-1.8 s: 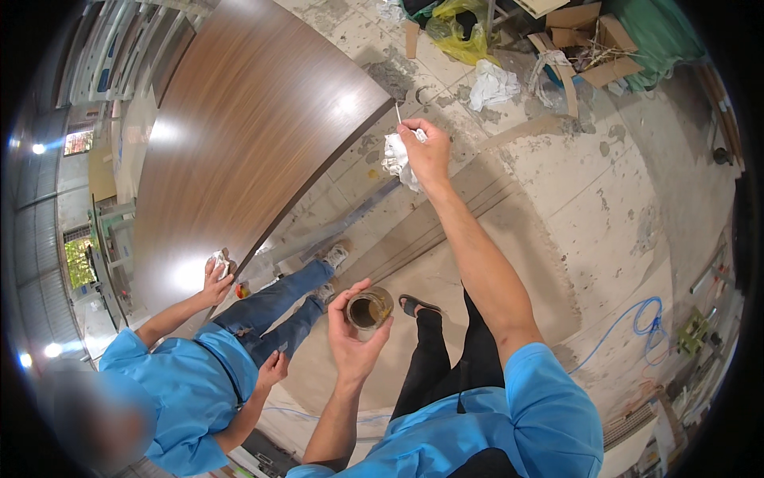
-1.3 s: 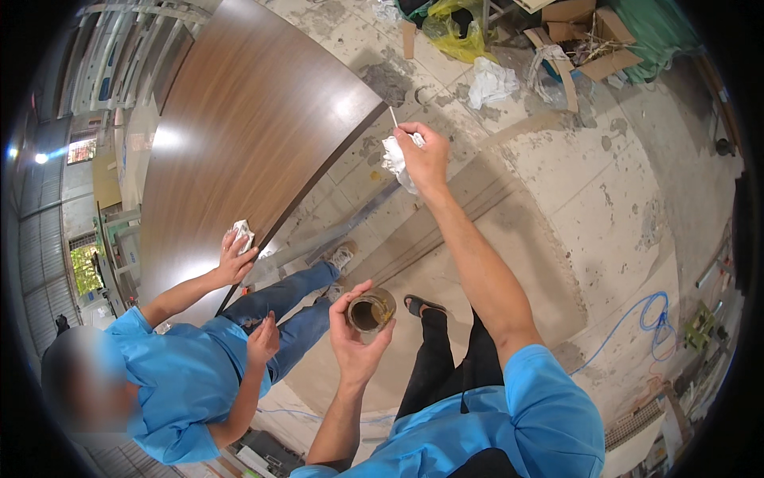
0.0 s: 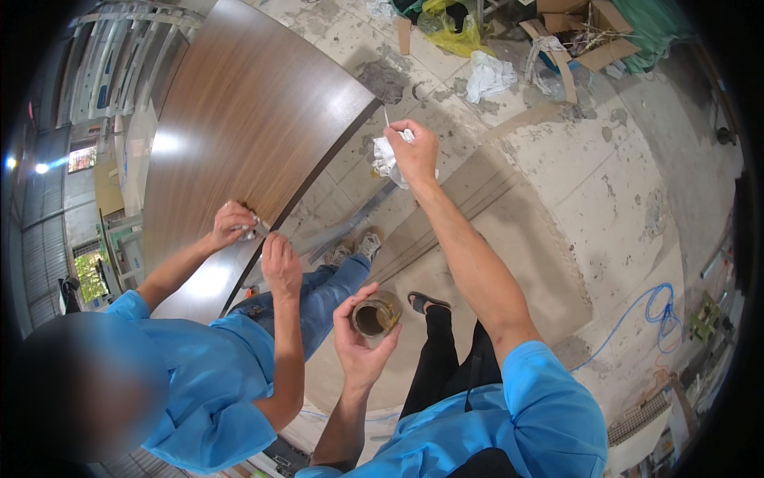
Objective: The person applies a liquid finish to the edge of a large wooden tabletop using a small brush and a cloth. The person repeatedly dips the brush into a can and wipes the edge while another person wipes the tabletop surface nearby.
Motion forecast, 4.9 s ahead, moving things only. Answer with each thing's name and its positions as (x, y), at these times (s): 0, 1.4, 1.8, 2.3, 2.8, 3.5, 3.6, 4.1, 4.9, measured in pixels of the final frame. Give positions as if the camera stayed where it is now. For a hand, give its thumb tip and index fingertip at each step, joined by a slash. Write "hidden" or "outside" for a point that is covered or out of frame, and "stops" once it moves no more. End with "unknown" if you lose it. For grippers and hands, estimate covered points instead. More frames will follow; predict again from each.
crumpled white cloth: (390, 158) (397, 150) (404, 139) (394, 152) (394, 153) (392, 153) (397, 153) (396, 157) (388, 168)
right hand: (389, 129)/(391, 129) (389, 130)/(389, 126) (401, 114)/(403, 109) (383, 134)/(385, 130) (386, 128)/(385, 125) (387, 128)/(389, 123) (388, 129)/(389, 123) (388, 130)/(388, 125) (379, 136)/(379, 132)

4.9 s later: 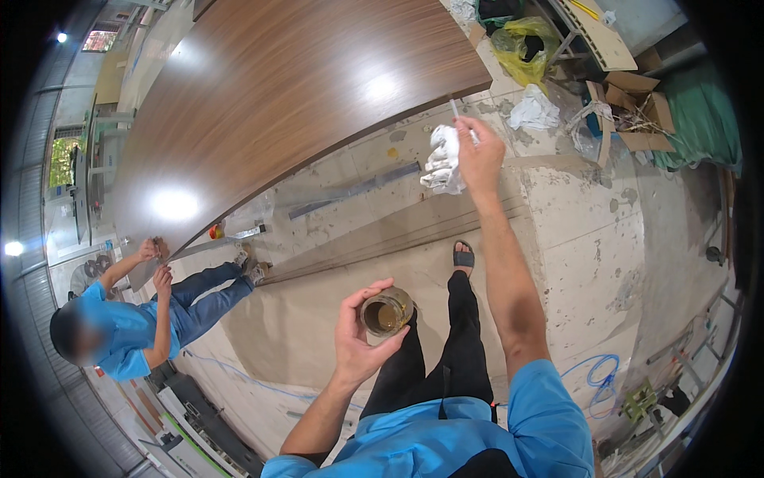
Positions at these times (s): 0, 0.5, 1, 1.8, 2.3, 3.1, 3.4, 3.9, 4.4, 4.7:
small glass jar of brown finish: (387, 312) (385, 311) (383, 310) (382, 310) (375, 310) (347, 317) (344, 313) (362, 296) (374, 287) (376, 280)
thin white swab brush: (455, 110) (422, 121) (473, 103) (416, 124) (410, 125) (385, 114) (371, 95) (517, 53) (480, 135) (505, 96)
crumpled white cloth: (445, 159) (431, 159) (461, 149) (427, 156) (410, 164) (387, 172) (432, 118) (503, 84) (463, 177) (490, 125)
left hand: (406, 331)/(376, 290) (406, 329)/(375, 289) (404, 329)/(373, 288) (403, 327)/(371, 288) (395, 326)/(364, 291) (369, 328)/(336, 293) (364, 326)/(331, 291) (382, 313)/(350, 274) (397, 304)/(362, 263) (398, 297)/(363, 255)
right hand: (452, 124)/(451, 120) (435, 131)/(436, 125) (470, 114)/(471, 109) (424, 134)/(425, 130) (416, 137)/(419, 133) (393, 135)/(394, 132) (396, 107)/(393, 101) (510, 65)/(511, 65) (474, 146)/(474, 144) (504, 107)/(505, 106)

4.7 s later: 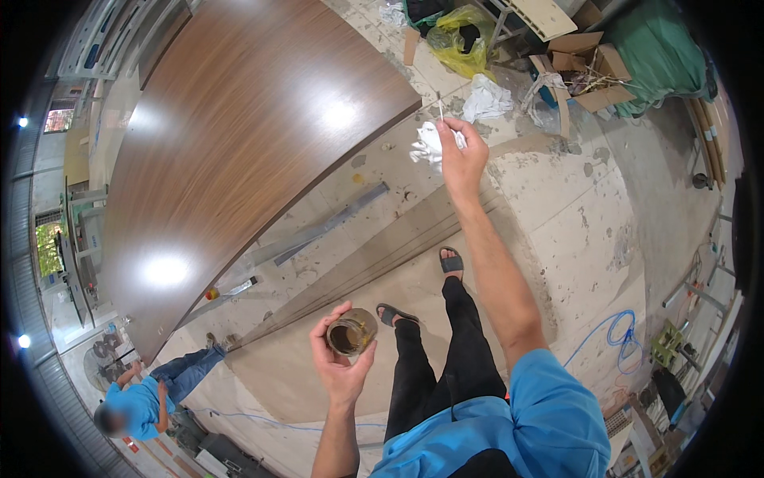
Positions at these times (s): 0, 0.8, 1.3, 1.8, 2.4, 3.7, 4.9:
small glass jar of brown finish: (351, 333) (350, 339) (364, 333) (359, 341) (357, 344) (359, 347) (308, 347)
thin white swab brush: (441, 109) (426, 62) (412, 137) (394, 142) (401, 136) (394, 140) (402, 304)
crumpled white cloth: (432, 145) (419, 89) (422, 173) (406, 175) (408, 181) (402, 177) (408, 325)
left hand: (377, 344)/(333, 314) (371, 351)/(332, 320) (388, 347)/(349, 314) (384, 353)/(343, 322) (381, 355)/(341, 326) (386, 359)/(343, 329) (326, 349)/(294, 336)
right hand: (441, 121)/(443, 119) (421, 74)/(419, 75) (421, 148)/(422, 144) (402, 152)/(403, 146) (408, 145)/(407, 141) (407, 147)/(408, 142) (404, 309)/(406, 307)

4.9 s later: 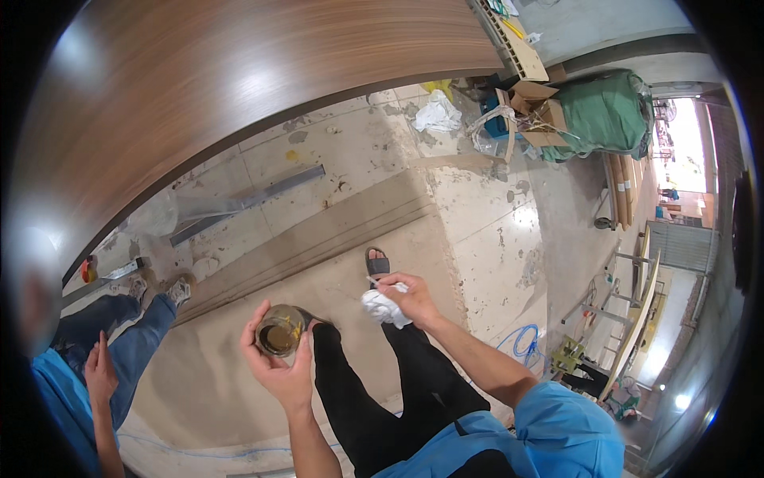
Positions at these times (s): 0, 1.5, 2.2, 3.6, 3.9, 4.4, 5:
small glass jar of brown finish: (281, 331) (389, 208) (428, 183) (415, 236) (416, 236) (415, 233) (398, 244)
thin white swab brush: (376, 281) (420, 205) (455, 180) (473, 89) (454, 93) (462, 86) (423, 92)
crumpled white cloth: (384, 306) (454, 219) (474, 208) (461, 127) (456, 125) (444, 130) (436, 134)
left hand: (308, 333)/(258, 312) (397, 226)/(372, 180) (432, 203)/(421, 154) (434, 247)/(403, 204) (433, 245)/(404, 202) (433, 246)/(400, 203) (416, 257)/(381, 213)
right hand: (381, 286)/(380, 284) (448, 208)/(447, 197) (469, 192)/(466, 184) (473, 99)/(471, 96) (464, 101)/(462, 97) (460, 100)/(460, 96) (430, 104)/(430, 100)

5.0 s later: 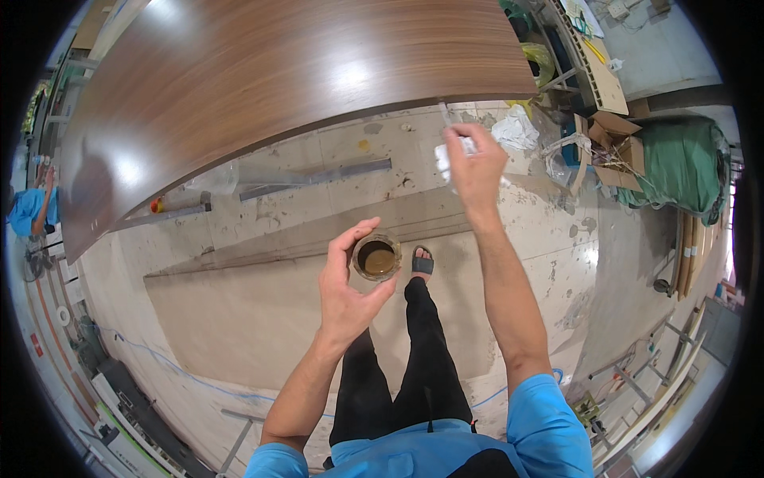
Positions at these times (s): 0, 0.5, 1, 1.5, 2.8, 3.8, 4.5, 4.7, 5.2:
small glass jar of brown finish: (376, 257) (352, 265) (321, 278) (299, 287) (247, 307) (226, 313) (220, 315) (221, 314) (249, 308)
thin white swab brush: (446, 117) (379, 126) (349, 134) (367, 127) (236, 172) (227, 173) (278, 155) (270, 164) (401, 125)
crumpled white cloth: (454, 161) (391, 172) (345, 178) (347, 182) (246, 212) (247, 212) (261, 216) (276, 202) (382, 186)
left hand: (393, 273)/(366, 228) (371, 281)/(338, 237) (344, 291)/(307, 251) (322, 297)/(283, 263) (270, 314)/(229, 287) (247, 322)/(210, 295) (241, 323)/(207, 297) (243, 324)/(209, 294) (272, 320)/(236, 287)
right hand: (451, 131)/(454, 126) (393, 143)/(395, 138) (361, 150)/(363, 147) (362, 148)/(364, 142) (255, 185)/(256, 178) (239, 185)/(242, 179) (272, 175)/(276, 172) (272, 173)/(275, 169) (386, 144)/(388, 141)

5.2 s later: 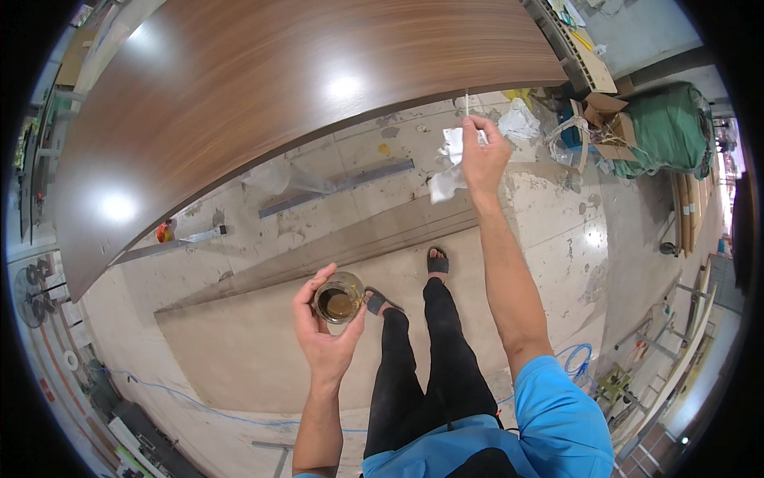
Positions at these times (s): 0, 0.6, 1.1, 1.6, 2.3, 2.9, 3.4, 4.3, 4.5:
small glass jar of brown finish: (339, 299) (406, 261) (442, 245) (441, 252) (429, 264) (397, 294) (284, 376) (300, 319) (306, 319)
thin white swab brush: (467, 105) (516, 95) (543, 95) (567, 90) (593, 108) (550, 65) (216, 289) (585, 78) (491, 76)
crumpled white cloth: (454, 161) (517, 132) (530, 129) (536, 102) (562, 114) (538, 93) (212, 310) (567, 90) (497, 90)
left hand: (365, 309)/(322, 276) (429, 275)/(393, 234) (459, 263)/(432, 216) (458, 271)/(429, 222) (450, 283)/(415, 236) (424, 306)/(379, 271) (314, 387)/(267, 355) (325, 334)/(282, 293) (332, 335)/(288, 295)
right hand: (456, 122)/(454, 121) (525, 107)/(521, 106) (549, 108)/(545, 106) (555, 86)/(556, 91) (581, 106)/(583, 111) (539, 69)/(542, 73) (209, 300)/(213, 295) (574, 81)/(576, 85) (481, 81)/(486, 83)

